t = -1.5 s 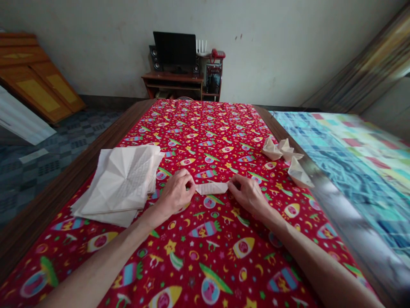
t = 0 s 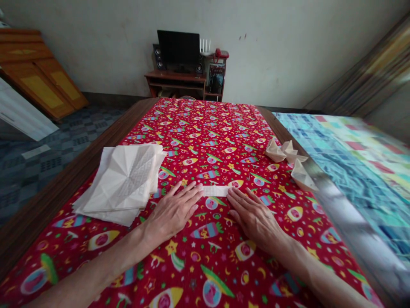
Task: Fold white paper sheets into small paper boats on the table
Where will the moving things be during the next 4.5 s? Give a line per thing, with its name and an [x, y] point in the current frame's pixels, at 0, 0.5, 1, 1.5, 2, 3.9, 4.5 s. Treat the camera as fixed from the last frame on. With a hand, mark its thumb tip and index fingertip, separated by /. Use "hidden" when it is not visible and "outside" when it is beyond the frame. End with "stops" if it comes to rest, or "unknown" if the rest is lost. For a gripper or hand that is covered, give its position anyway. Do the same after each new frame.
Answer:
white folded paper boat: [215, 191] [213, 191] [212, 183] [210, 199] [213, 196] [284, 141] [276, 147]
left hand: [197, 206]/[207, 193] [206, 192]/[209, 182] [205, 179]/[202, 163] [208, 187]/[212, 179] [208, 192]/[214, 175] [208, 187]/[216, 187] [209, 188]/[218, 191]
right hand: [232, 211]/[224, 195] [224, 196]/[222, 183] [226, 191]/[227, 196] [216, 193]/[217, 190] [220, 192]/[224, 200] [288, 138]/[287, 140] [283, 146]/[280, 150]

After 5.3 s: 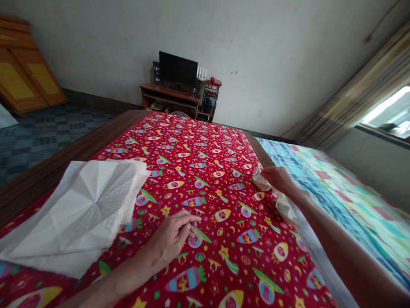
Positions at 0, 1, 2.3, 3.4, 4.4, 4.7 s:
creased white paper sheet: [98, 201] [95, 200] [95, 197] [194, 214] [200, 234] [201, 215]
left hand: [193, 222]/[204, 224] [92, 248]/[107, 220] [101, 238]/[113, 222] [209, 253]/[202, 255] [174, 237]/[185, 236] [179, 227]/[178, 233]
right hand: [264, 172]/[265, 179] [235, 223]/[235, 223] [235, 223]/[234, 222] [220, 240]/[211, 229] [227, 243]/[213, 236] [223, 231]/[220, 238]

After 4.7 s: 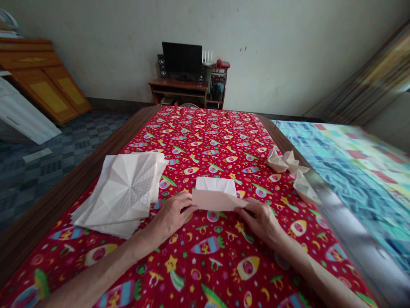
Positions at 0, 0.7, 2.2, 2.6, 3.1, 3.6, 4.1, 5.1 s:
left hand: [197, 205]/[197, 211] [198, 198]/[193, 205] [219, 218]/[228, 204] [222, 223]/[230, 208] [220, 224]/[227, 207] [213, 220]/[214, 203] [212, 199]/[212, 181] [189, 198]/[204, 184]
right hand: [237, 209]/[235, 215] [236, 202]/[241, 211] [236, 199]/[240, 204] [236, 199]/[240, 206] [227, 236]/[222, 208] [230, 209]/[229, 213] [226, 202]/[225, 184] [215, 209]/[207, 207]

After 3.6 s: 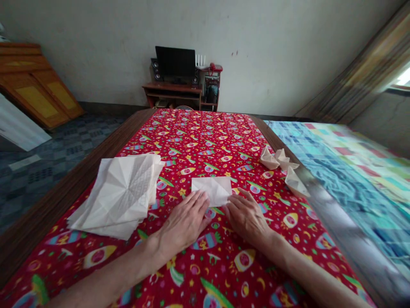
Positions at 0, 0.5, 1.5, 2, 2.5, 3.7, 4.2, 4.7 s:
creased white paper sheet: [211, 191] [213, 191] [212, 190] [211, 210] [212, 200] [214, 199] [213, 198] [211, 196]
left hand: [210, 217]/[211, 201] [209, 197]/[208, 180] [186, 197]/[201, 183] [193, 215]/[206, 215] [198, 208]/[200, 211] [202, 205]/[215, 197] [204, 213]/[219, 203] [204, 216]/[217, 204]
right hand: [226, 206]/[226, 210] [223, 199]/[221, 183] [212, 206]/[204, 204] [229, 215]/[223, 213] [229, 213]/[226, 217] [225, 201]/[232, 211] [225, 201]/[231, 210] [222, 223]/[214, 208]

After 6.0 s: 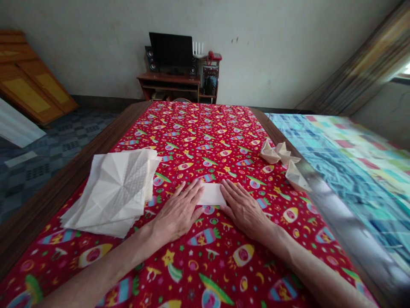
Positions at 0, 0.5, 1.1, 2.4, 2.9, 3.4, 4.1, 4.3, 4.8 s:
left hand: [204, 209]/[206, 190] [194, 220]/[203, 206] [185, 198]/[196, 181] [203, 205]/[198, 211] [202, 206]/[197, 211] [202, 207]/[197, 211] [206, 207]/[215, 196] [203, 198]/[204, 193] [203, 204]/[197, 213]
right hand: [222, 207]/[220, 188] [229, 214]/[223, 204] [230, 196]/[231, 200] [228, 206]/[226, 206] [227, 218]/[219, 206] stops

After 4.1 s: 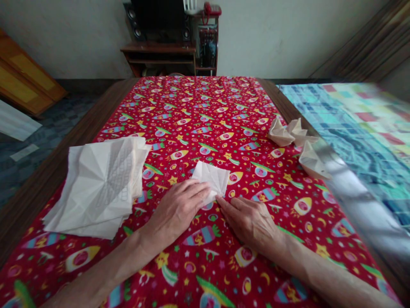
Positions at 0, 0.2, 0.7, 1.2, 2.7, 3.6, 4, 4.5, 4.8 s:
creased white paper sheet: [210, 181] [210, 182] [209, 182] [209, 181] [207, 182] [205, 186] [217, 184] [222, 196] [221, 193]
left hand: [203, 201]/[213, 189] [199, 192]/[201, 186] [201, 197]/[194, 207] [200, 199]/[194, 207] [203, 220]/[214, 202] [197, 216]/[196, 218] [197, 198]/[200, 195] [201, 208]/[214, 200] [199, 207]/[212, 200]
right hand: [226, 211]/[218, 199] [226, 211]/[218, 200] [226, 211]/[218, 199] [226, 211]/[218, 198] [223, 209]/[218, 198] [219, 175]/[221, 161] [236, 182]/[231, 171] [242, 219]/[239, 193] [237, 221]/[225, 214]

